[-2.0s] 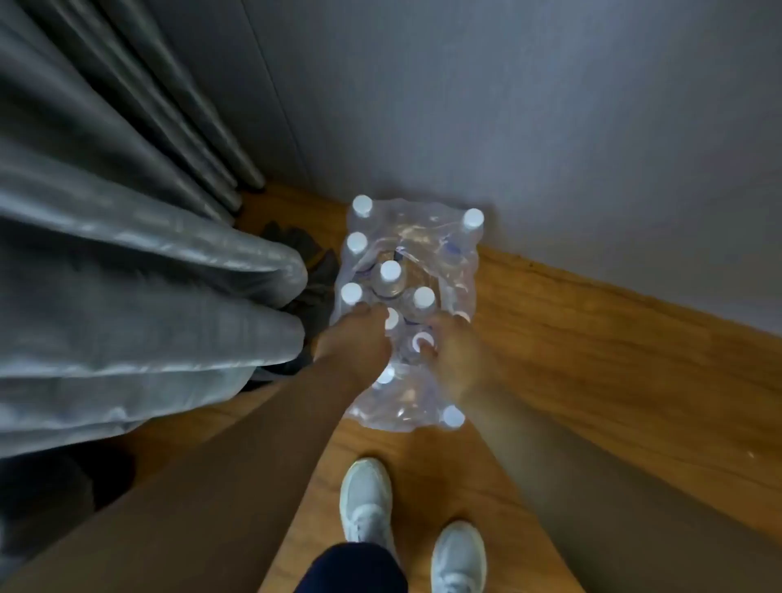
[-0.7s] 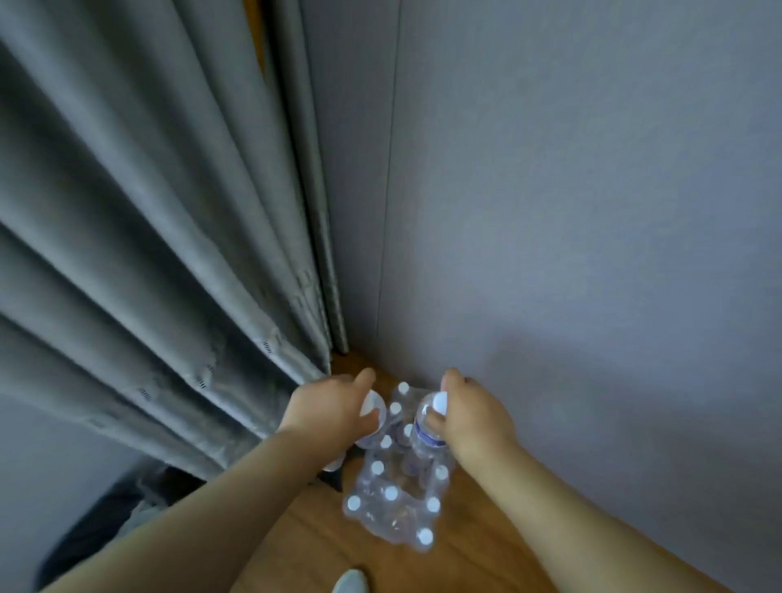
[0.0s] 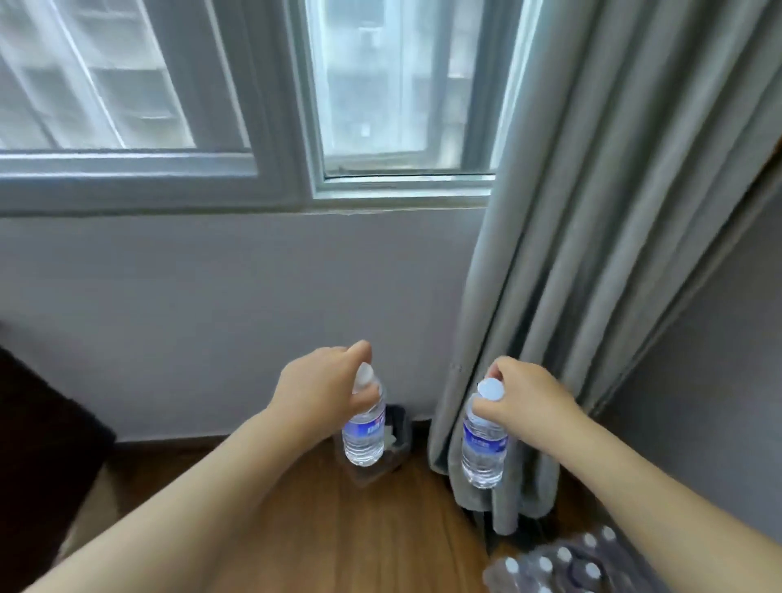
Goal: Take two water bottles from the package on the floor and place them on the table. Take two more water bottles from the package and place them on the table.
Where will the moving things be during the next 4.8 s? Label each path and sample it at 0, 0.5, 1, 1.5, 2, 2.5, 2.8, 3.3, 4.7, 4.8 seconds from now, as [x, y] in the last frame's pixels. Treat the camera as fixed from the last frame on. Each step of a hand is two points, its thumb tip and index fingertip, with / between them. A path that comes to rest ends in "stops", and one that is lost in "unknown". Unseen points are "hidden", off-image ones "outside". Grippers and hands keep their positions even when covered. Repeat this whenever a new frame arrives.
clear water bottle with blue label: [363, 419] outside outside outside outside outside stops
clear water bottle with blue label: [485, 437] outside outside outside outside outside outside stops
left hand: [377, 373]/[362, 362] outside outside outside outside outside outside outside [552, 506]/[556, 499] [568, 506]/[572, 501]
right hand: [477, 398]/[493, 390] outside outside outside outside outside outside outside outside outside

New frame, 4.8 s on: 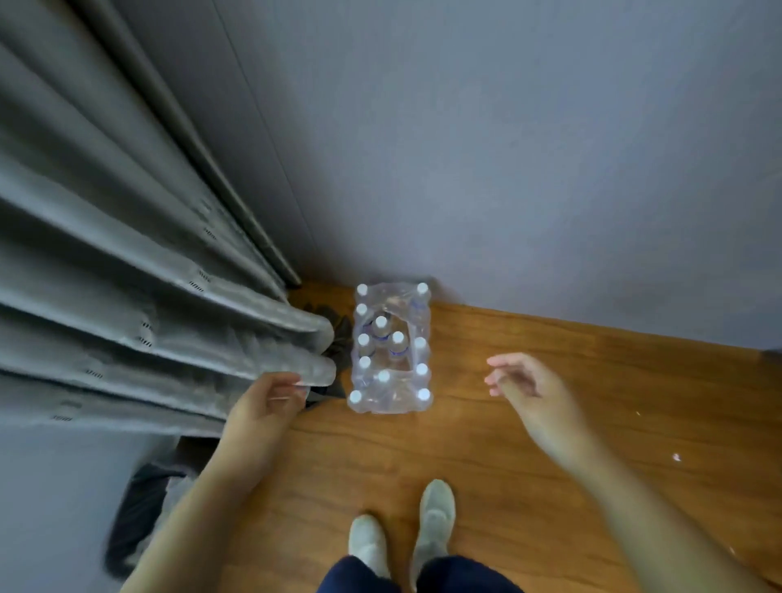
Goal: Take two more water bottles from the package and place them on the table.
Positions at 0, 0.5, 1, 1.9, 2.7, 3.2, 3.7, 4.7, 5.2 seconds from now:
clear water bottle with blue label: [364, 344] [364, 344] [366, 336] [288, 308] hidden hidden hidden hidden hidden
clear water bottle with blue label: [398, 345] [398, 345] [394, 342] [363, 285] hidden hidden hidden hidden hidden
left hand: [303, 391]/[302, 377] [362, 336]/[358, 334] [363, 360]/[362, 345] [288, 279]/[270, 269] unknown
right hand: [500, 384]/[487, 371] [398, 332]/[398, 327] [399, 336]/[399, 326] [347, 265]/[367, 251] unknown

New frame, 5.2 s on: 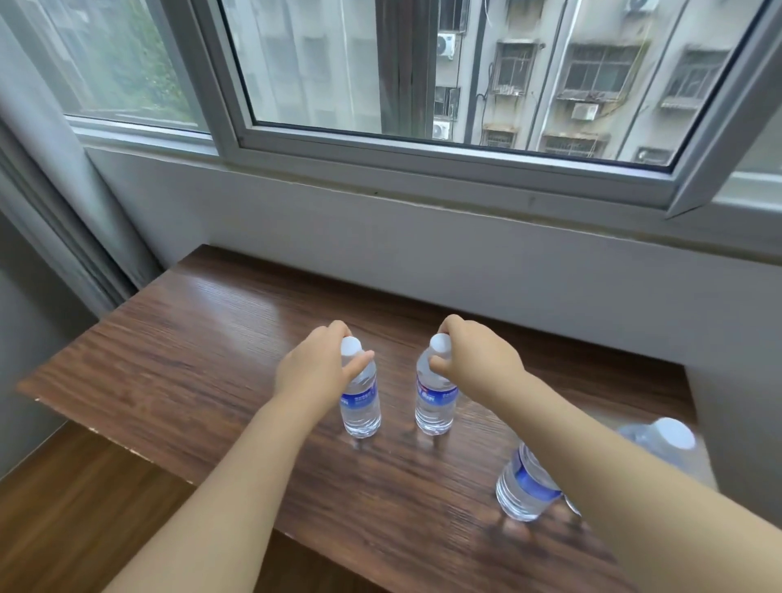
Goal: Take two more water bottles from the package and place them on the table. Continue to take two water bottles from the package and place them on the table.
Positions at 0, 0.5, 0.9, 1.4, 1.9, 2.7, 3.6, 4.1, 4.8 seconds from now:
left hand: [369, 346]/[347, 346] [373, 380]/[366, 360] outside outside unknown
right hand: [436, 351]/[444, 336] [477, 371]/[476, 350] outside unknown

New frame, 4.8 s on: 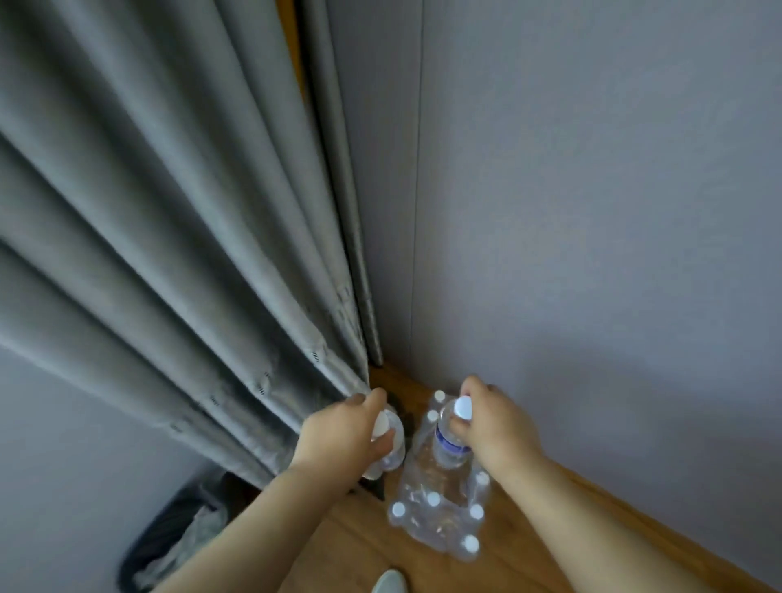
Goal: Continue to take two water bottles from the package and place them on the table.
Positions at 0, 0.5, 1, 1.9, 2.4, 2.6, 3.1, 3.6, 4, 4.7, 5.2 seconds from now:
clear water bottle with blue label: [387, 440] outside hidden hidden hidden hidden hidden hidden hidden hidden hidden
clear water bottle with blue label: [453, 434] outside hidden hidden hidden hidden hidden hidden hidden hidden hidden
left hand: [395, 421]/[385, 393] outside unknown
right hand: [449, 406]/[466, 399] outside/[188, 586] unknown

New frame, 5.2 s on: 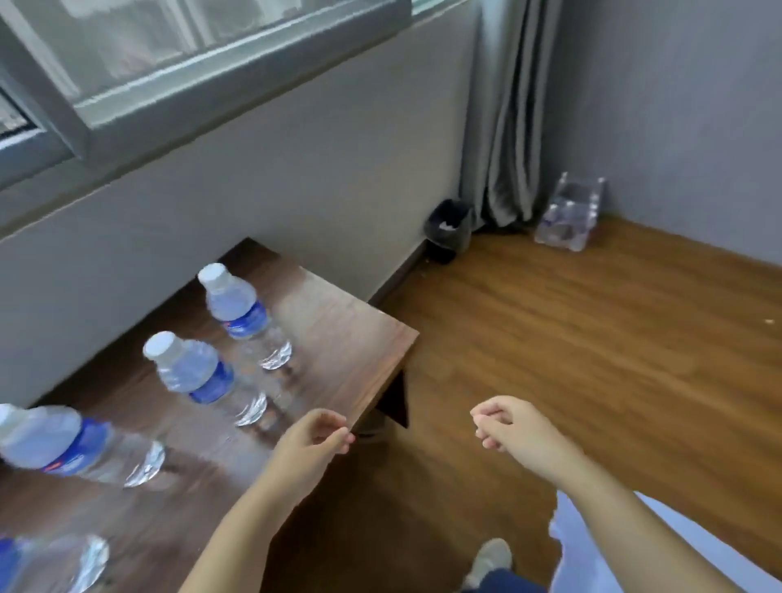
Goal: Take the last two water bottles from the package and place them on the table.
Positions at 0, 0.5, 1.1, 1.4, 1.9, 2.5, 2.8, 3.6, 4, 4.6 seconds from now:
clear water bottle with blue label: hidden [594, 203] [594, 203] [594, 203] [594, 203] [594, 203] [594, 203] [591, 196] [590, 196] [577, 174]
clear water bottle with blue label: hidden [567, 215] [567, 215] [567, 215] [567, 215] [567, 215] [567, 215] [571, 208] [571, 209] [580, 194]
left hand: [347, 433]/[351, 429] [512, 270]/[514, 274] [556, 151]/[556, 156] [572, 121]/[573, 123] [584, 117]/[581, 119] [571, 179]/[573, 178] [566, 185]/[568, 182] [592, 199]/[594, 197] [594, 199]/[593, 197] [583, 170]/[579, 165]
right hand: [478, 420]/[472, 423] [641, 307]/[634, 309] [666, 177]/[659, 177] [673, 139]/[669, 137] [647, 124]/[645, 119] [590, 183]/[587, 180] [576, 206]/[566, 204] [573, 201]/[573, 198] [574, 202]/[574, 199] [580, 186]/[584, 185]

